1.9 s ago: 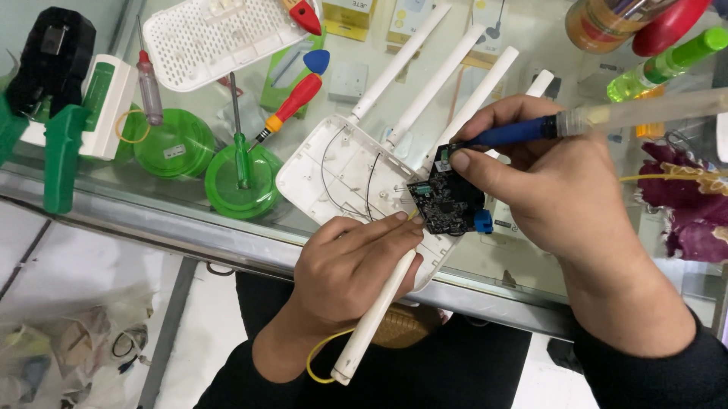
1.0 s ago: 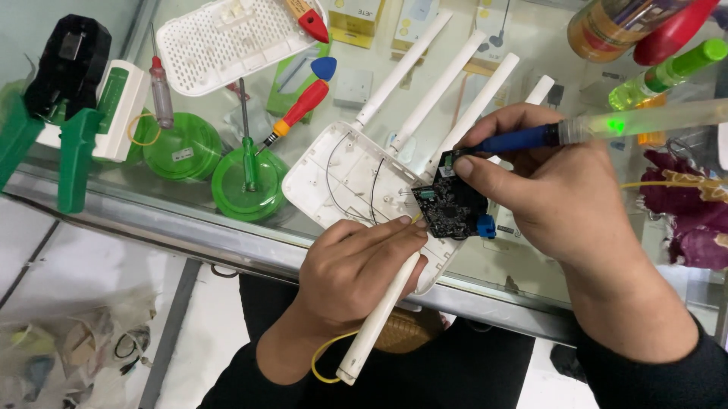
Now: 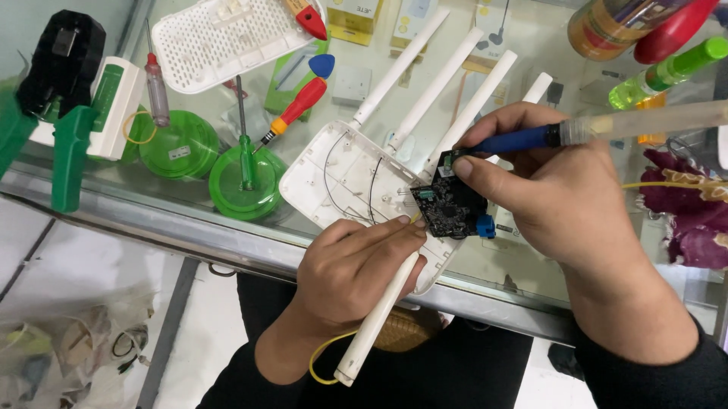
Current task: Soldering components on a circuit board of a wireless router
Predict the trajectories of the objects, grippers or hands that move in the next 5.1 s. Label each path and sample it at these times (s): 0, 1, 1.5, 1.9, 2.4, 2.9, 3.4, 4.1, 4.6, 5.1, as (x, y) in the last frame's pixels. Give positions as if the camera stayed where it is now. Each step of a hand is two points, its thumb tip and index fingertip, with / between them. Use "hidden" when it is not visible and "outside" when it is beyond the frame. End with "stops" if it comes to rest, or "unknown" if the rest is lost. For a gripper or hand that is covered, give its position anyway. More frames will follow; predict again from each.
blue and clear pen-shaped tool with indicator light: (596, 127) (590, 105) (582, 119) (583, 122) stops
white stick probe with yellow wire: (378, 318) (362, 319) (371, 311) stops
right hand: (461, 163)/(472, 146) (469, 147)/(479, 128) (462, 158)/(472, 139) (457, 160)/(471, 142) stops

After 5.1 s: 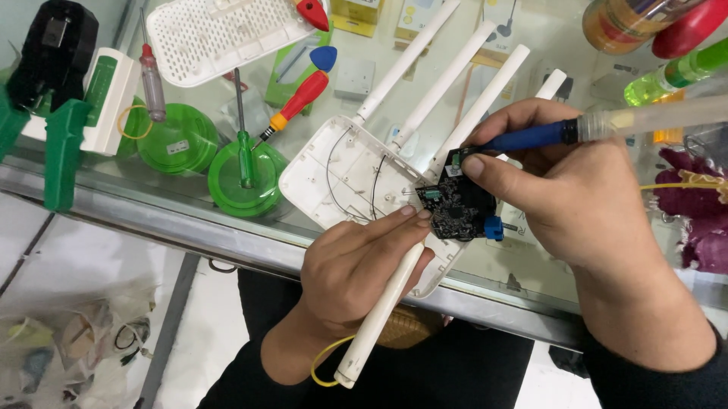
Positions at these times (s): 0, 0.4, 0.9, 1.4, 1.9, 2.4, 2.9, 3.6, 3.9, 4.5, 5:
blue and clear pen-shaped tool with indicator light: (605, 124) (605, 125) (624, 121) (621, 123) (629, 117) (627, 114) (617, 118) stops
white stick probe with yellow wire: (380, 314) (379, 315) (381, 315) (379, 315) (336, 325) (370, 315) (378, 301) stops
left hand: (427, 252)/(427, 222) (428, 255)/(427, 226) (431, 252)/(427, 227) (429, 251)/(427, 227) (408, 245)/(404, 220) (442, 247)/(440, 224) (440, 234)/(439, 214) stops
right hand: (469, 163)/(481, 145) (469, 162)/(481, 143) (470, 160)/(480, 142) (467, 163)/(479, 145) (475, 155)/(493, 137) (478, 152)/(494, 135) (474, 156)/(487, 137) (473, 156)/(487, 140) (473, 156)/(487, 140) (472, 158)/(483, 143) (473, 158)/(483, 145)

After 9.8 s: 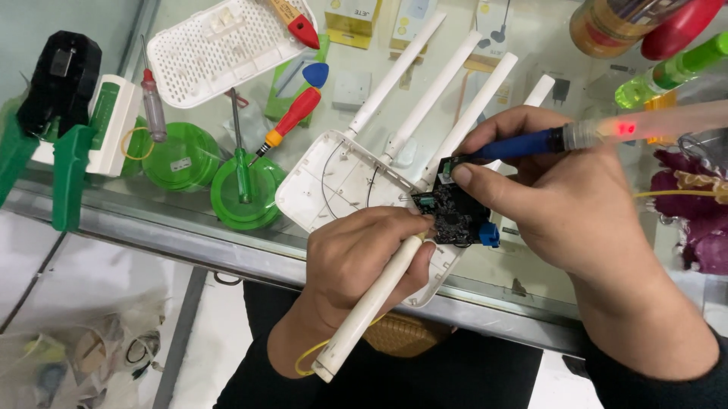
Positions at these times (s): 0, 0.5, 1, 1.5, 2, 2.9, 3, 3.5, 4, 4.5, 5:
black circuit board: (456, 208) (462, 209) (471, 223) (476, 225) (480, 229) (465, 230) stops
blue and clear pen-shaped tool with indicator light: (595, 133) (607, 127) (604, 118) (598, 117) (614, 123) (603, 122) (610, 125) (619, 128) stops
white stick probe with yellow wire: (367, 307) (367, 309) (370, 322) (386, 321) (377, 338) (380, 359) (373, 364) (377, 340) (380, 338) stops
left hand: (429, 244)/(427, 224) (433, 245)/(428, 227) (449, 266)/(440, 239) (456, 269)/(448, 245) (455, 281)/(454, 255) (439, 307)/(443, 276) (434, 313)/(441, 275) (433, 285)/(434, 254) (435, 284)/(438, 252) stops

